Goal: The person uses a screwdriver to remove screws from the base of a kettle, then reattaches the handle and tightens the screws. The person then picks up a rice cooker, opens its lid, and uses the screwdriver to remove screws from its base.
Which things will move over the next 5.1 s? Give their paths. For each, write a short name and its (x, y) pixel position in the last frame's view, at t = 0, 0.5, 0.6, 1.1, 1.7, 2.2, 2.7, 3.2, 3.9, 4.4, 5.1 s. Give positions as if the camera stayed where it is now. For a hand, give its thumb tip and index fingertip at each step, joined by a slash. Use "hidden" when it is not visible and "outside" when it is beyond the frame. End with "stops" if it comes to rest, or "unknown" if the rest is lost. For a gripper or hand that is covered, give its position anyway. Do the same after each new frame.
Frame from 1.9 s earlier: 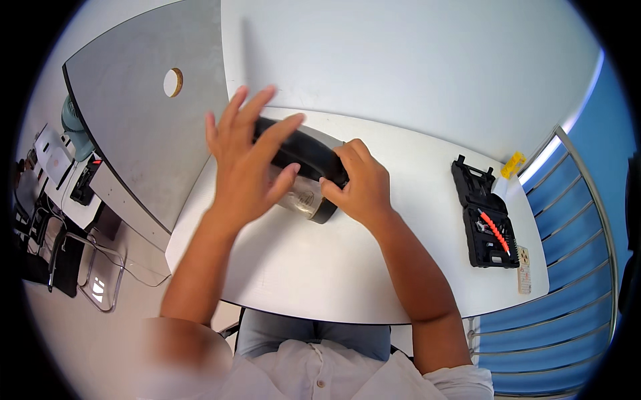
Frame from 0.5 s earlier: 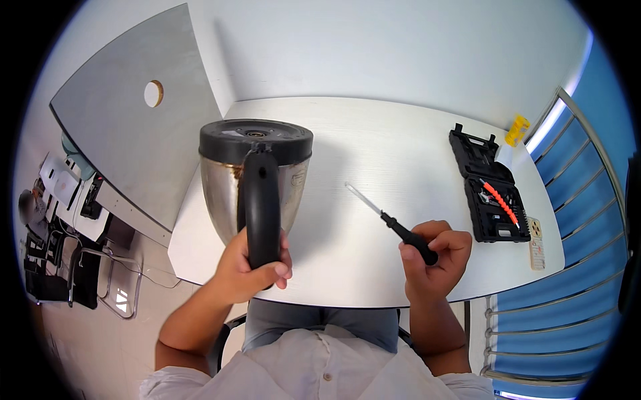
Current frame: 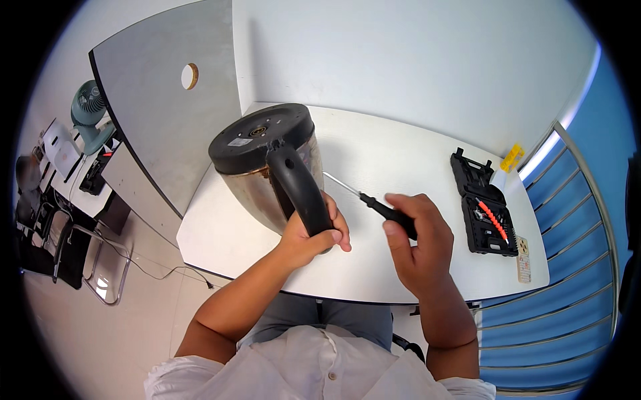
steel electric kettle with black handle: (272, 172) (269, 173) (269, 174) (270, 173) (277, 173) (280, 176) (279, 177) (285, 177) (287, 172) (291, 174) (292, 176)
black-handled screwdriver: (375, 204) (322, 214) (324, 214) (319, 208) (354, 215) (357, 231) (369, 239) (375, 225) (351, 199) (344, 194) (337, 190)
left hand: (338, 234)/(330, 217) (341, 240)/(341, 230) (342, 241)/(341, 232) (342, 242)/(338, 235) (353, 245)/(347, 241) (357, 254)/(351, 255) (361, 255)/(355, 253) (361, 251)/(355, 249) (345, 239)/(343, 229) (345, 239)/(350, 230) (335, 243)/(330, 235)
right hand: (384, 223)/(392, 201) (341, 239)/(338, 223) (343, 239)/(342, 224) (343, 246)/(336, 215) (364, 233)/(369, 217) (370, 251)/(373, 243) (375, 253)/(387, 240) (399, 253)/(383, 232) (369, 235)/(371, 214) (347, 219)/(361, 208) (337, 216)/(356, 204)

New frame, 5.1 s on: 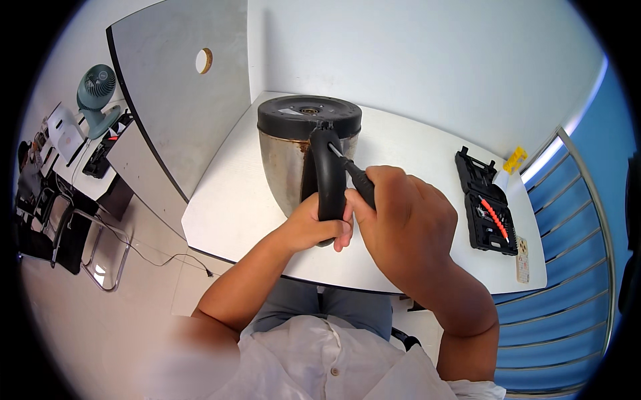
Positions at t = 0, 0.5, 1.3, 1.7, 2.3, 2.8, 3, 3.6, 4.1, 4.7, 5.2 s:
steel electric kettle with black handle: (306, 160) (302, 157) (316, 157) (319, 157) (321, 153) (323, 153) (322, 153) (323, 152) (324, 152) (323, 153) (317, 152)
black-handled screwdriver: (355, 172) (338, 177) (362, 189) (391, 194) (357, 190) (351, 191) (351, 190) (345, 190) (345, 194) (346, 194) (332, 183)
left hand: (346, 227)/(341, 219) (347, 226)/(351, 217) (345, 242)/(348, 236) (344, 239)/(347, 230) (335, 230)/(334, 222) (334, 240)/(334, 232) (334, 240)/(333, 232) (333, 240)/(334, 231) (334, 242)/(335, 237) (337, 241)/(336, 237) (334, 236)/(335, 234)
right hand: (352, 198)/(373, 186) (344, 221)/(342, 170) (344, 205)/(357, 170) (376, 223)/(382, 204) (359, 210)/(358, 203) (354, 214)/(348, 206) (358, 214)/(349, 204) (347, 223)/(340, 206) (341, 212)/(346, 191) (329, 221)/(329, 202) (340, 229)/(327, 213)

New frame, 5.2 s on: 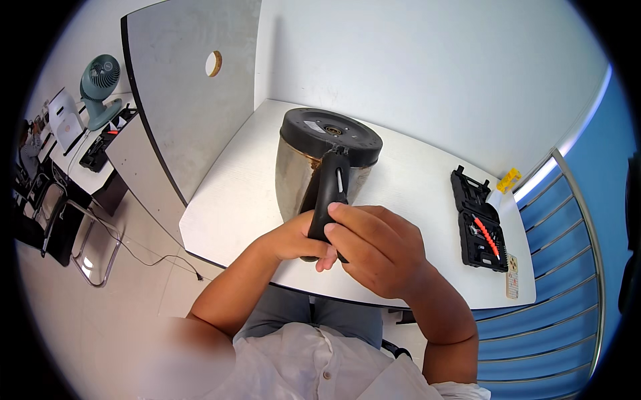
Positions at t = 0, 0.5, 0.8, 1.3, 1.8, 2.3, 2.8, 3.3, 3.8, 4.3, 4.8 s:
steel electric kettle with black handle: (322, 167) (323, 167) (323, 168) (320, 170) (320, 169) (322, 169) (321, 170) (312, 173) (299, 168) (324, 124) (308, 133)
black-handled screwdriver: (342, 202) (343, 198) (344, 205) (342, 211) (342, 206) (339, 211) (336, 213) (383, 204) (424, 194) (420, 203) (419, 203)
left hand: (335, 250)/(336, 248) (334, 248)/(338, 246) (336, 247)/(341, 245) (338, 253)/(343, 244) (337, 250)/(337, 249) (338, 248)/(345, 243) (339, 260)/(346, 246) (336, 252)/(338, 242) (308, 209)/(313, 197) (335, 173)/(335, 169) (289, 197)/(288, 190)
right hand: (346, 245)/(337, 231) (345, 237)/(347, 231) (341, 231)/(350, 227) (334, 239)/(336, 227) (355, 254)/(347, 223) (352, 242)/(349, 219) (351, 229)/(351, 226) (372, 216)/(403, 206) (427, 201)/(431, 193) (425, 208)/(429, 203) (423, 208)/(428, 203)

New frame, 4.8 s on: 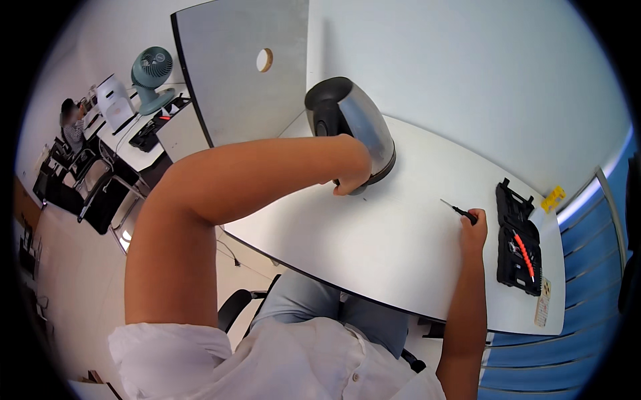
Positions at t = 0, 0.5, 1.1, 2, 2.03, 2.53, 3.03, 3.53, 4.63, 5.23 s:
steel electric kettle with black handle: (353, 130) (351, 133) (364, 143) (361, 143) (362, 144) (357, 143) (359, 142) (353, 140) (343, 148) (308, 132)
black-handled screwdriver: (461, 212) (456, 211) (451, 213) (457, 216) (458, 217) (455, 215) (455, 221) (435, 236) (429, 247) (415, 232)
left hand: (330, 190)/(330, 183) (318, 177)/(316, 168) (320, 172)/(324, 168) (332, 161)/(319, 140) (333, 161)/(321, 144) (334, 166)/(328, 153) (332, 168)/(333, 156) (306, 185)/(324, 175) (318, 223)/(322, 206) (295, 180)/(291, 188)
right hand: (464, 218)/(470, 213) (460, 217)/(464, 211) (458, 220)/(461, 214) (460, 228)/(462, 224) (461, 228)/(463, 225) (452, 222)/(451, 221) (444, 225)/(442, 219) (420, 236)/(417, 231) (420, 245)/(418, 243) (410, 236)/(408, 236)

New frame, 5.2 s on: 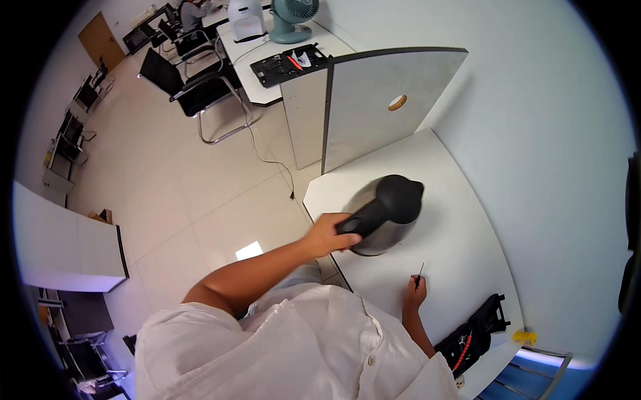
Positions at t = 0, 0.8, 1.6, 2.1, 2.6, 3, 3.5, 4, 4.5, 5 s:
steel electric kettle with black handle: (385, 214) (229, 145) (241, 43) (263, 40) stops
black-handled screwdriver: (418, 279) (345, 208) (273, 92) hidden hidden hidden hidden (175, 81) (118, 92) (112, 77)
left hand: (359, 237)/(356, 232) (221, 158)/(222, 163) (238, 47)/(238, 50) (256, 44)/(260, 47) (252, 53)/(253, 50) (196, 118)/(197, 112) (194, 124)/(195, 120) (153, 163)/(154, 165) (119, 174)/(121, 177) (110, 155)/(110, 158)
right hand: (413, 279)/(412, 278) (338, 212)/(336, 209) (269, 96)/(267, 96) (259, 84)/(260, 86) (244, 77)/(244, 78) (234, 75)/(233, 76) (240, 91)/(241, 93) (175, 73)/(175, 77) (118, 87)/(117, 90) (112, 75)/(111, 77)

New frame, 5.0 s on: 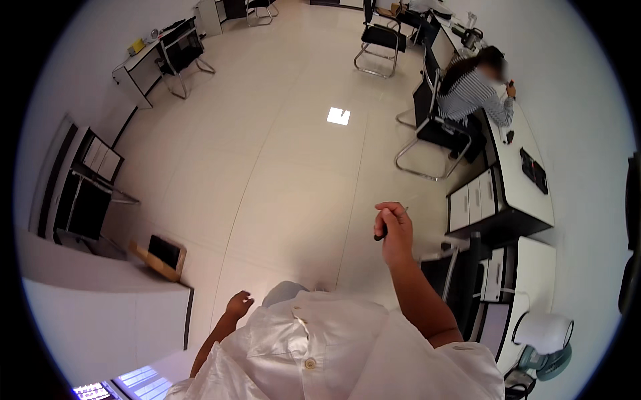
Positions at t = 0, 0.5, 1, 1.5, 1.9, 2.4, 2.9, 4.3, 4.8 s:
black-handled screwdriver: (387, 228) (358, 95) (378, 49) (399, 31) (422, 35) (447, 31) (465, 37) (467, 33) (464, 39)
gray rice cooker with carry handle: hidden (488, 56) (488, 56) (488, 56) (488, 56) (488, 56) (488, 56) (486, 54) (480, 32)
left hand: (253, 301)/(248, 295) (241, 181)/(237, 180) (304, 80)/(303, 82) (307, 69)/(304, 71) (377, 33)/(377, 34) (406, 35)/(407, 36) (470, 48)/(473, 48) (490, 54)/(490, 53) (483, 32)/(482, 31)
right hand: (385, 210)/(377, 209) (357, 89)/(355, 85) (378, 45)/(375, 44) (399, 30)/(400, 29) (421, 34)/(424, 35) (447, 30)/(449, 31) (466, 37)/(468, 38) (467, 34)/(469, 35) (466, 40)/(468, 41)

